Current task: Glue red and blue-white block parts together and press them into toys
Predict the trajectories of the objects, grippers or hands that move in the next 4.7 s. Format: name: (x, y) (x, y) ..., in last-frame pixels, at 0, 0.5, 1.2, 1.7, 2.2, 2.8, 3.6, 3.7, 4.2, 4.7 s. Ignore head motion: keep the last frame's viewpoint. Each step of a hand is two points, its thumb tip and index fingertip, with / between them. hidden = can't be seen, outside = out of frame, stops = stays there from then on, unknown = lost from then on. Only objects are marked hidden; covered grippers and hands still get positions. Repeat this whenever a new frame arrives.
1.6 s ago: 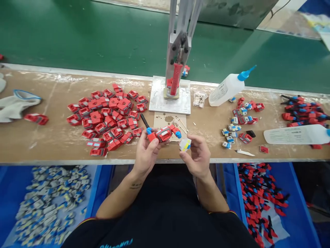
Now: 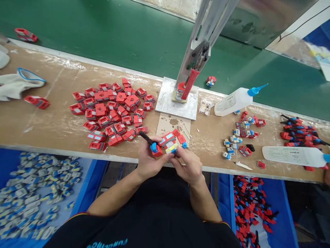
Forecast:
red robot torso with arms and black gun: (168, 141) (179, 158) (169, 145) (154, 106) (166, 99) (167, 99) (162, 92) (155, 87) (158, 78) (169, 80)
white, blue and yellow block: (172, 148) (180, 170) (166, 156) hidden hidden hidden hidden hidden hidden hidden
red press lever handle: (190, 84) (190, 84) (190, 84) (190, 84) (189, 84) (240, 13) outside stops
small red toy body with blue-white block: (181, 87) (181, 87) (181, 87) (181, 87) (181, 87) (181, 87) (199, 92) (205, 96) (208, 81) (205, 84)
left hand: (174, 154)/(162, 142) (179, 178)/(175, 157) (165, 167)/(162, 139) (152, 112)/(162, 106) (158, 104)/(169, 101) (158, 102)/(168, 101) (159, 101)/(163, 95) (156, 100)/(162, 91) (164, 90)/(157, 76) (172, 90)/(171, 79)
right hand: (173, 159)/(178, 148) (180, 185)/(183, 150) (163, 168)/(176, 140) (188, 111)/(191, 96) (192, 95)/(181, 91) outside (198, 91)/(197, 89) (208, 95)/(203, 94) (203, 80)/(205, 77) (210, 80)/(214, 70)

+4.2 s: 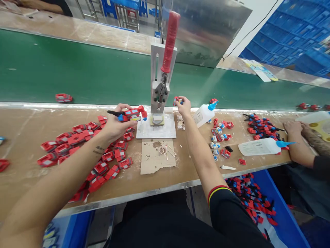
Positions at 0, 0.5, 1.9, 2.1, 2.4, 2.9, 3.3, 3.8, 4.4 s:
red robot torso with arms and black gun: (131, 114) (143, 111) (157, 114) (158, 114) (158, 113) (157, 114) (155, 114) stops
red press lever handle: (170, 41) (170, 41) (167, 113) (166, 115) (166, 111) (161, 118) (159, 112) stops
small red toy body with blue-white block: (178, 101) (177, 103) hidden hidden (219, 110) stops
left hand: (140, 122)/(131, 110) (148, 118)/(145, 108) (161, 119)/(156, 106) (161, 119)/(156, 107) (160, 121)/(158, 110) (162, 121)/(159, 111) (163, 121)/(157, 111) (136, 129)/(136, 108) (104, 145)/(102, 132)
right hand: (175, 102)/(176, 99) (181, 100)/(182, 92) (162, 109)/(157, 103) (169, 112)/(168, 105) (163, 111)/(172, 112) (157, 126)/(171, 124) (155, 123)/(165, 125) (183, 130)/(184, 129) (165, 157)/(165, 159)

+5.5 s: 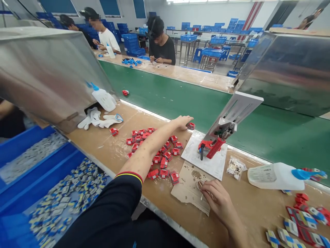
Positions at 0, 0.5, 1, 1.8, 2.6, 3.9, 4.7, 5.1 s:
red block with windows: (190, 126) (193, 168) (173, 166) (181, 151) (198, 168) (196, 173) (198, 170) (199, 169)
cotton swab: (202, 187) (203, 184) (203, 184) (205, 184) (210, 186) (202, 180) (206, 185) (204, 183)
left hand: (186, 128)/(193, 123) (181, 159)/(189, 150) (165, 165)/(173, 160) (171, 151)/(180, 147) (186, 171)/(185, 159) (194, 188)/(197, 178) (191, 181)/(193, 173) (189, 179)/(192, 171)
right hand: (204, 188)/(201, 192) (205, 184)/(203, 187) (207, 184)/(206, 188) (207, 185)/(206, 188) (211, 183)/(214, 188) (208, 181)/(212, 186) (211, 187)/(214, 191) (208, 185)/(208, 189)

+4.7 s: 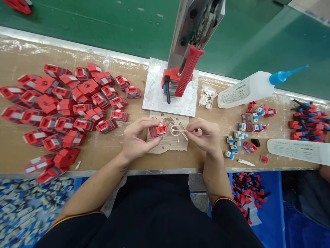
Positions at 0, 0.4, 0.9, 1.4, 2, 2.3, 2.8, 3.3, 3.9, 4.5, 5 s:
red block with windows: (158, 130) (158, 127) (162, 132) (162, 132) (161, 132) (158, 130) (145, 125) (174, 155) (170, 165) (167, 167) (163, 168)
white, blue and yellow block: hidden hidden hidden hidden hidden hidden (242, 144) (229, 156) (203, 175) (179, 171) (167, 174)
left hand: (161, 134)/(161, 125) (159, 132)/(159, 123) (165, 135)/(167, 128) (164, 135)/(166, 128) (161, 134)/(165, 127) (159, 132)/(162, 124) (154, 132)/(140, 110) (176, 166)/(170, 144) (165, 169)/(174, 146) (170, 170)/(170, 148) (176, 183)/(175, 151)
right hand: (185, 130)/(188, 134) (181, 128)/(182, 132) (185, 132)/(192, 134) (177, 133)/(185, 136) (184, 131)/(191, 134) (183, 133)/(187, 136) (234, 140)/(234, 136) (226, 166)/(231, 145) (195, 186)/(201, 168) (176, 177)/(179, 178) (166, 174)/(169, 174)

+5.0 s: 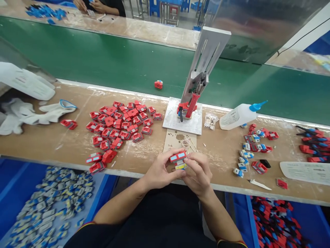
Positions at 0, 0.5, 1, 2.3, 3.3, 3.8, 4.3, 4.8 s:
red robot torso with arms and black gun: (185, 107) (185, 107) (185, 107) (185, 107) (185, 107) (183, 107) (172, 99) (152, 117)
red press lever handle: (192, 105) (192, 105) (192, 105) (192, 105) (192, 105) (198, 106) (229, 23) (228, 22)
red block with windows: (178, 157) (173, 158) (174, 162) (169, 166) (155, 149) (150, 143) stops
white, blue and yellow block: (180, 165) (173, 167) (174, 174) (171, 175) (154, 148) stops
left hand: (186, 173)/(186, 152) (176, 178)/(177, 155) (178, 190)/(174, 157) (182, 179)/(176, 160) (166, 130)/(167, 115) (183, 118)/(186, 108) (174, 107)/(170, 97) (147, 119)/(158, 120)
right hand: (179, 168)/(182, 157) (170, 170)/(172, 152) (170, 184)/(174, 155) (170, 183)/(173, 155) (190, 136)/(191, 123) (192, 125)/(187, 115) (253, 3)/outside (166, 132)/(166, 105)

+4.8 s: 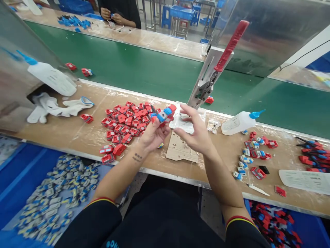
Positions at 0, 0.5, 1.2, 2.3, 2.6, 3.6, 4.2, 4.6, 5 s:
red robot torso with arms and black gun: (163, 116) (175, 136) (183, 157) (188, 148) (228, 121) (219, 101) (236, 101) stops
white, blue and yellow block: (163, 116) (176, 137) (184, 163) (187, 155) (224, 129) hidden hidden hidden hidden
left hand: (160, 117)/(167, 119) (170, 137)/(175, 135) (182, 166)/(183, 152) (187, 164)/(186, 146) (182, 125)/(181, 112) (187, 123)/(192, 115) (187, 122)/(191, 113) (185, 121)/(190, 113) (183, 123)/(189, 107)
right hand: (175, 129)/(177, 106) (175, 147)/(177, 123) (179, 169)/(183, 149) (179, 163)/(180, 140) (216, 129)/(223, 122) (214, 106)/(221, 101) (215, 118)/(221, 113) (192, 125)/(195, 115) (199, 121)/(204, 113)

